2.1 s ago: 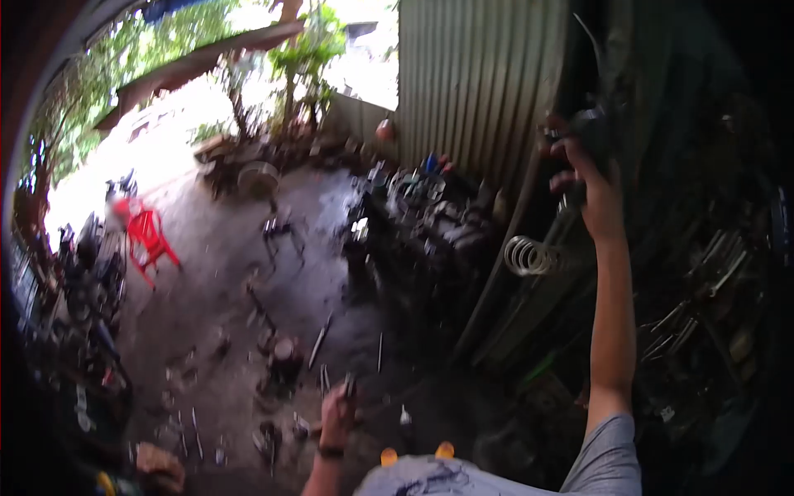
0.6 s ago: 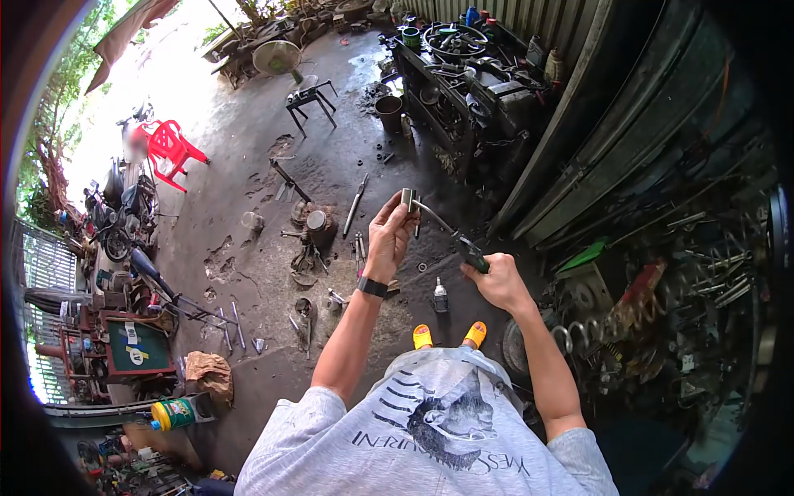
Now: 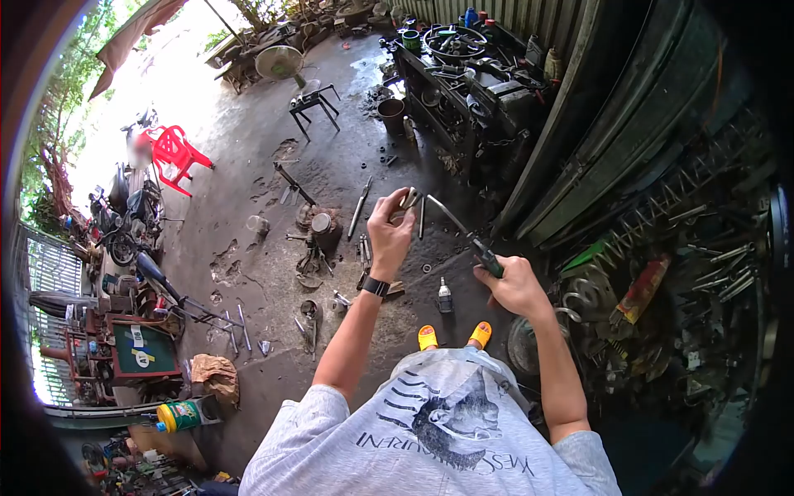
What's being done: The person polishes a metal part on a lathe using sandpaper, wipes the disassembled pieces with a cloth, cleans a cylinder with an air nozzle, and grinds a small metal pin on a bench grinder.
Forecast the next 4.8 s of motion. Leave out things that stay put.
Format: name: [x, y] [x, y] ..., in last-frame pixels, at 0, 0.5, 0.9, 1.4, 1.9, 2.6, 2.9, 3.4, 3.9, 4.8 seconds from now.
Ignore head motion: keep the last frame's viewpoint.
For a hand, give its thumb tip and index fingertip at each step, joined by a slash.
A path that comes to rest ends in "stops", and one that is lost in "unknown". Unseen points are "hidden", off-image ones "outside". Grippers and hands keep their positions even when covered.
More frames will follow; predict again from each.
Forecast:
air blow gun with coiled hose: [485, 255] [483, 257] [487, 258] [493, 256] [538, 270] [626, 157] hidden hidden hidden hidden
small cylindrical metal pin: [407, 201] [412, 207] [418, 208] [423, 194] hidden outside [463, 258] [479, 291] [522, 437] [543, 401]
left hand: [413, 209]/[408, 190] [416, 216]/[415, 198] [418, 219]/[419, 201] [421, 207]/[426, 184] unknown
right hand: [476, 275]/[483, 276] [478, 271]/[492, 274] [482, 272]/[496, 277] [487, 271]/[494, 269] [513, 272]/[514, 244] [584, 155]/[597, 157] unknown

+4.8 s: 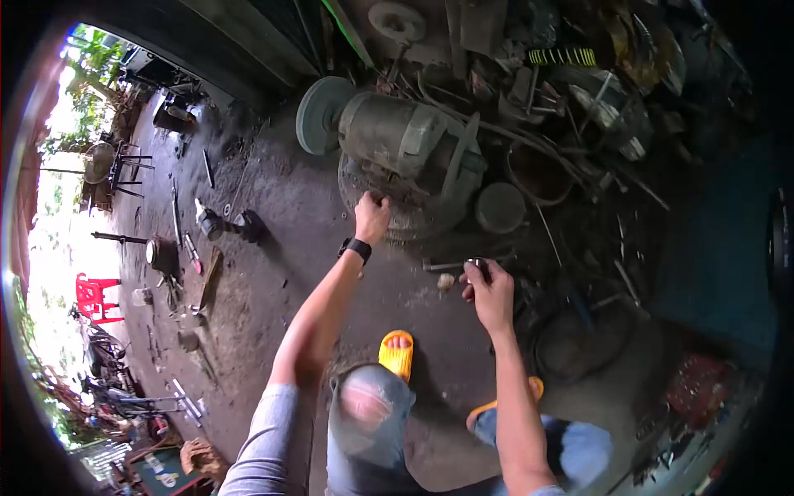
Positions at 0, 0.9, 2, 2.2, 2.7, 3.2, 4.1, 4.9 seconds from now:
small cylindrical metal pin: [476, 265] [479, 246] [452, 211] [453, 206] stops
left hand: [384, 198]/[382, 202] [399, 209]/[396, 210] [456, 218]/[445, 215] [455, 214]/[444, 212] [453, 213]/[449, 210] [448, 212]/[449, 212] [453, 211]/[451, 210] [456, 212]/[452, 213]
right hand: [468, 269]/[468, 273] [469, 241]/[470, 240] [465, 211]/[452, 216] [465, 208]/[452, 211] [467, 207]/[462, 207] [460, 209]/[456, 208] [468, 208]/[461, 207] [467, 209]/[458, 211]

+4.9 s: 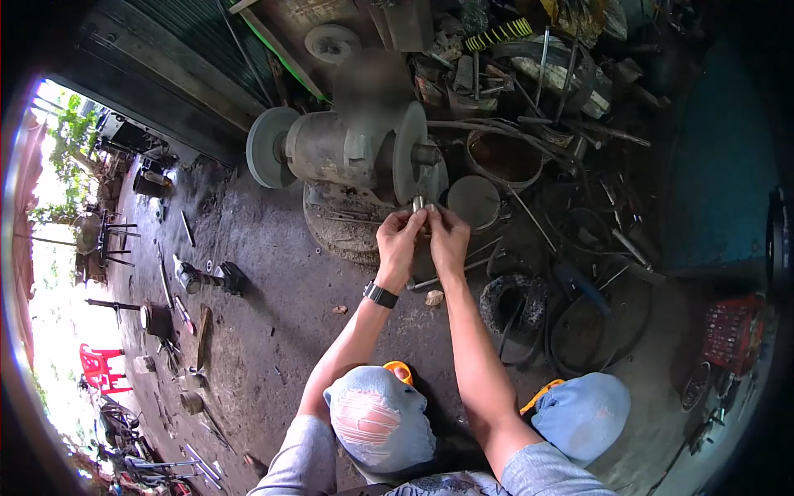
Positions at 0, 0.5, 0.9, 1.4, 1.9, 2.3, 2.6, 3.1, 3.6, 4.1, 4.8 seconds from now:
right hand: [431, 206]/[422, 212] [427, 204]/[424, 206] [425, 207]/[416, 212] [427, 209]/[418, 213] [426, 209]/[429, 203] [439, 215]/[436, 222] [434, 210]/[423, 216] stops

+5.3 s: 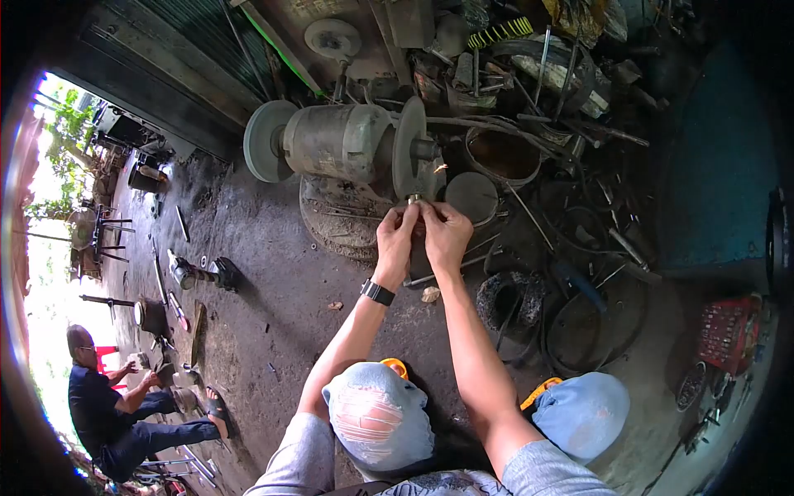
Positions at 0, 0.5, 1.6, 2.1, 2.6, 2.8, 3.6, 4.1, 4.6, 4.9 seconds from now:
small cylindrical metal pin: [414, 201] [412, 200] [413, 215] [413, 207] [413, 204] [412, 202] [423, 208] [471, 265] hidden hidden
left hand: [412, 207]/[414, 210] [405, 207]/[409, 209] [403, 213]/[406, 210] [404, 209]/[406, 204] [402, 208]/[405, 204] [401, 207]/[405, 203] [344, 192]/[340, 190] [353, 262]/[350, 272] unknown
right hand: [425, 202]/[422, 203] [418, 204]/[416, 208] [411, 220]/[417, 210] [412, 211]/[414, 206] [411, 208]/[414, 203] [411, 207]/[413, 202] [418, 216]/[426, 202] [459, 262]/[471, 258] unknown

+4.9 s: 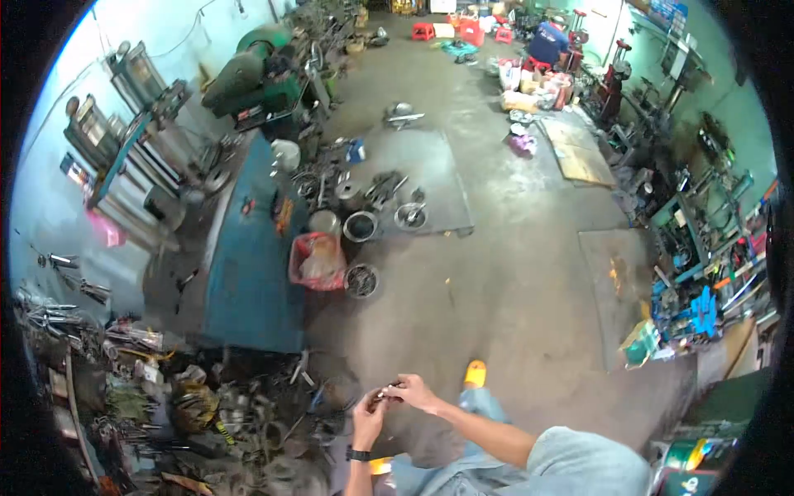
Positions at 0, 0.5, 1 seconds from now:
small cylindrical metal pin: [383, 393] [555, 213] [555, 106]
left hand: [386, 400]/[383, 391] [553, 207]/[551, 211] [553, 104]/[552, 108]
right hand: [383, 392]/[387, 391] [556, 214]/[551, 217] [557, 108]/[556, 110]

